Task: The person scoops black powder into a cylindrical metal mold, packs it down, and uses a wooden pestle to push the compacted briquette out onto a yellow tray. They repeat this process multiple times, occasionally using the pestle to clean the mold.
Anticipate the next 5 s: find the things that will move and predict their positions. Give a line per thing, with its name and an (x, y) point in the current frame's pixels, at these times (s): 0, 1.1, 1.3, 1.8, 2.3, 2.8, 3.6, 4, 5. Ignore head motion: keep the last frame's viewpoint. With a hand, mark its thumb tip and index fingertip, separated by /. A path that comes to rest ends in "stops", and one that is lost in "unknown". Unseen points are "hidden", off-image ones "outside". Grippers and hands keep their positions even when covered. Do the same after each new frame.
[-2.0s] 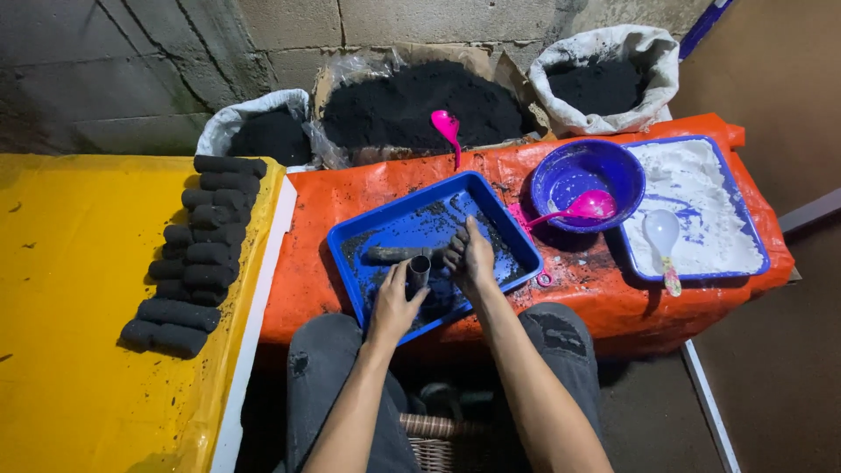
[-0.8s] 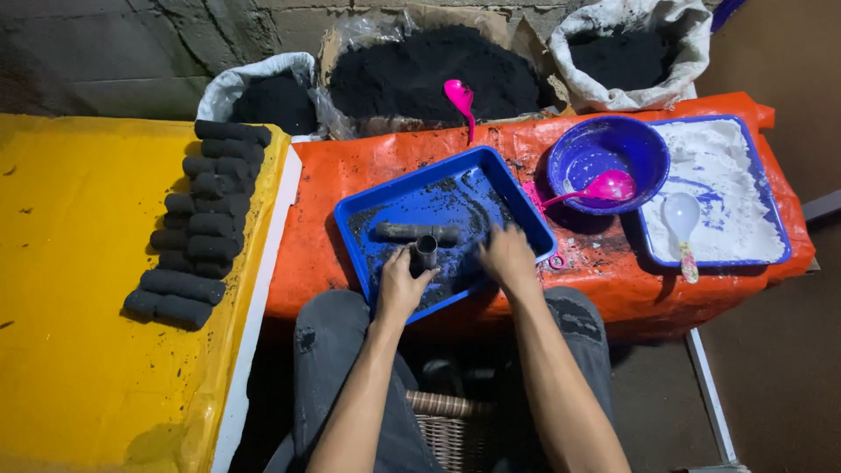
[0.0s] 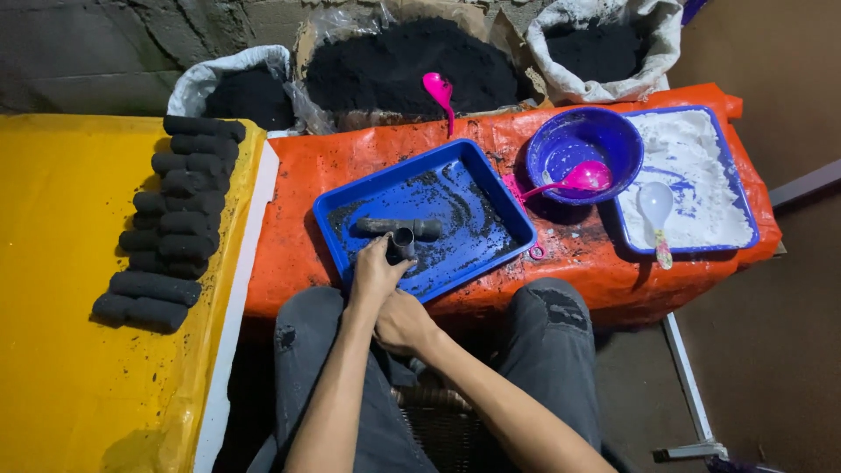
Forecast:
left hand: (410, 261)/(393, 238) (411, 260)/(399, 243) (411, 260)/(396, 242) (415, 260)/(400, 242) (412, 260)/(398, 245) (406, 262)/(397, 246) (387, 268)/(389, 261) (408, 259)/(392, 238) (411, 258)/(393, 241)
right hand: (365, 325)/(381, 320) (387, 306)/(403, 285) (368, 322)/(371, 313) (366, 317)/(379, 318) (374, 312)/(387, 316) (458, 196)/(458, 230) (377, 224)/(382, 233) (433, 206)/(425, 194) (478, 236)/(485, 230)

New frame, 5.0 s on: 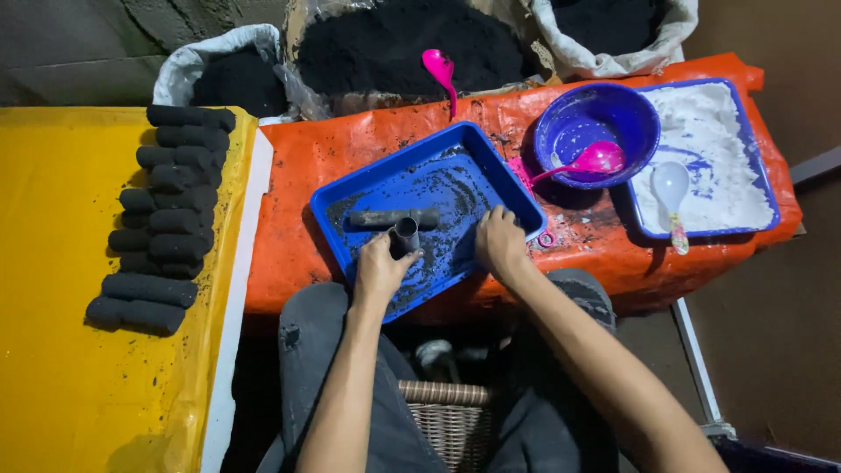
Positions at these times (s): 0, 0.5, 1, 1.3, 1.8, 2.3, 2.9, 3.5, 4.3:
right hand: (484, 227)/(491, 220) (403, 324)/(398, 302) (380, 318)/(387, 314) (416, 280)/(430, 277) (377, 321)/(382, 317) (377, 317)/(393, 313) (450, 181)/(443, 209) (393, 209)/(388, 208) (432, 259)/(434, 250)

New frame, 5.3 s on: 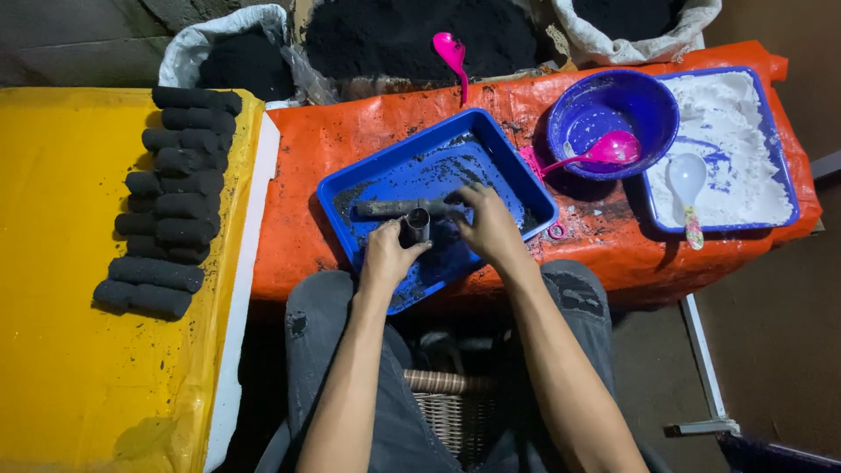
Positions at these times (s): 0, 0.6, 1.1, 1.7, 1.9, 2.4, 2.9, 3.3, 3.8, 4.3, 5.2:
dark-stained wooden pestle: (405, 208) (461, 191) (470, 193) stops
left hand: (427, 241)/(411, 225) (426, 242)/(412, 232) (415, 243)/(410, 235) (371, 203)/(379, 186) (368, 207)/(362, 195) (404, 277)/(402, 278) (411, 276)/(409, 270) (407, 271)/(398, 249) (411, 275)/(396, 278) (420, 282)/(401, 285) (424, 256)/(418, 218)
right hand: (450, 213)/(446, 202) (489, 212)/(496, 187) (413, 237)/(412, 207) (425, 239)/(424, 206) stops

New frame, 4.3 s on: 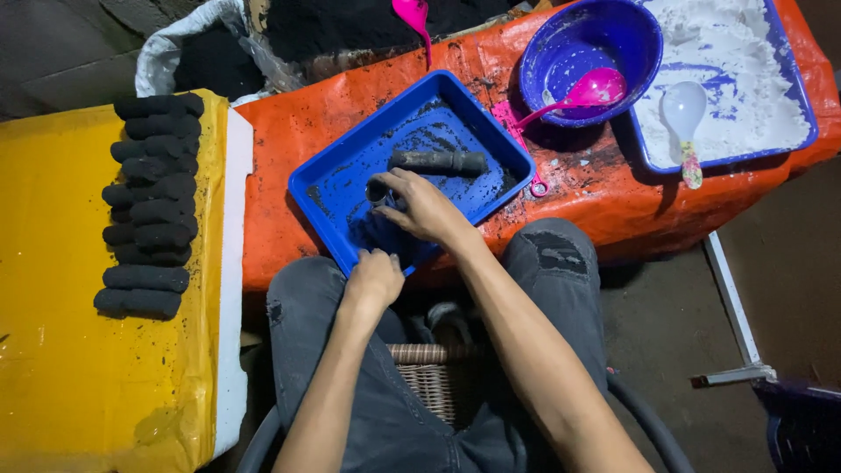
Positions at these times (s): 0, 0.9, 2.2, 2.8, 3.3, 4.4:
left hand: (393, 258)/(379, 262) (389, 232)/(378, 194) (394, 220)/(384, 208) (394, 219)/(383, 206) (392, 219)/(382, 205) (382, 218)/(379, 202)
right hand: (379, 211)/(373, 179) (381, 213)/(377, 180) (380, 286)/(378, 277) (371, 283)/(376, 285) (370, 283)/(386, 290) (369, 127)/(367, 154)

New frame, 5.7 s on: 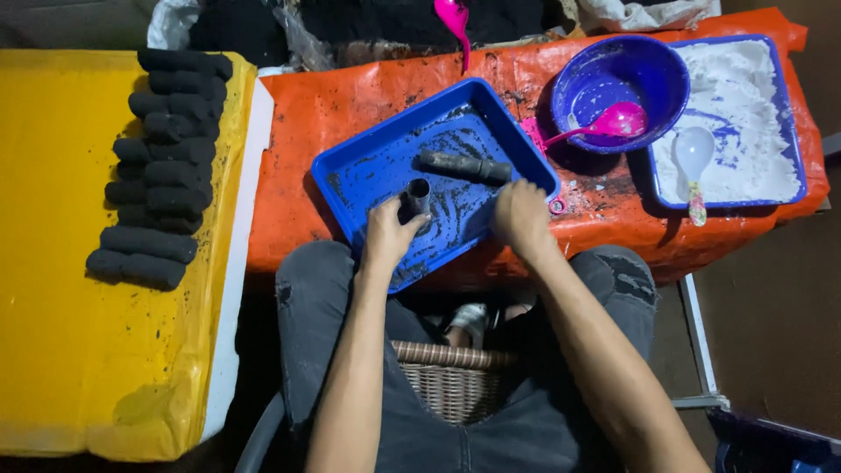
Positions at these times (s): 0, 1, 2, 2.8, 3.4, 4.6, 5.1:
cylindrical metal mold: (417, 197) (417, 199) (419, 197) (420, 198) (422, 199) (414, 211) (411, 217)
dark-stained wooden pestle: (463, 167) (463, 167) (463, 167) (454, 160) (464, 141) hidden hidden
right hand: (507, 198)/(510, 195) (410, 270)/(407, 266) (428, 207)/(447, 233) (464, 183)/(461, 147) (467, 163)/(470, 141) (426, 195)/(426, 184) (405, 195)/(406, 181)

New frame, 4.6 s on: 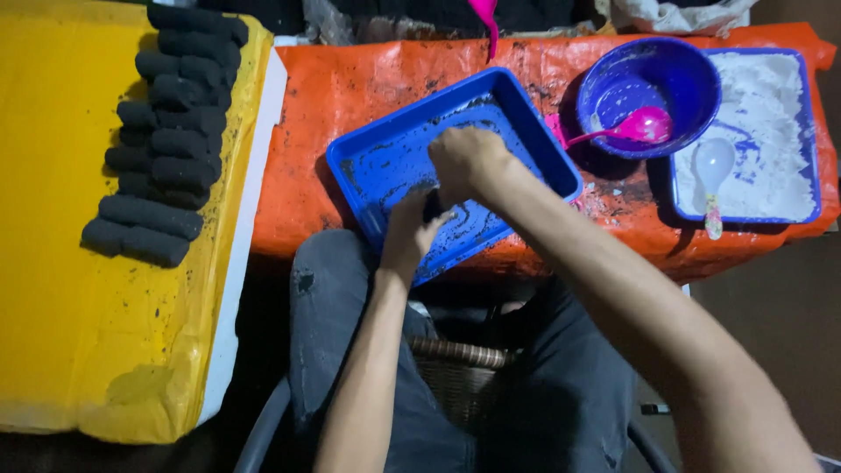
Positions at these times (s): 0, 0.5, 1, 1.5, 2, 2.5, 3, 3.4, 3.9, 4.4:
dark-stained wooden pestle: hidden hidden (442, 186) (448, 192) (454, 199) (490, 222) (468, 254) (468, 260) (467, 266) (461, 261)
left hand: (458, 214)/(445, 198) (453, 205)/(443, 197) (457, 208)/(440, 190) (457, 216)/(444, 206) (412, 214)/(411, 186) (425, 196)/(416, 195) (446, 182)/(447, 197) (460, 186)/(454, 198) (468, 195)/(460, 206) (466, 195)/(460, 205)
right hand: (450, 188)/(449, 177) (424, 186)/(426, 171) (438, 194)/(438, 170) (442, 195)/(434, 191) (466, 192)/(464, 176) (501, 235)/(514, 217) (457, 272)/(480, 241) (451, 274)/(467, 276) (453, 274)/(462, 290) (452, 270)/(451, 292)

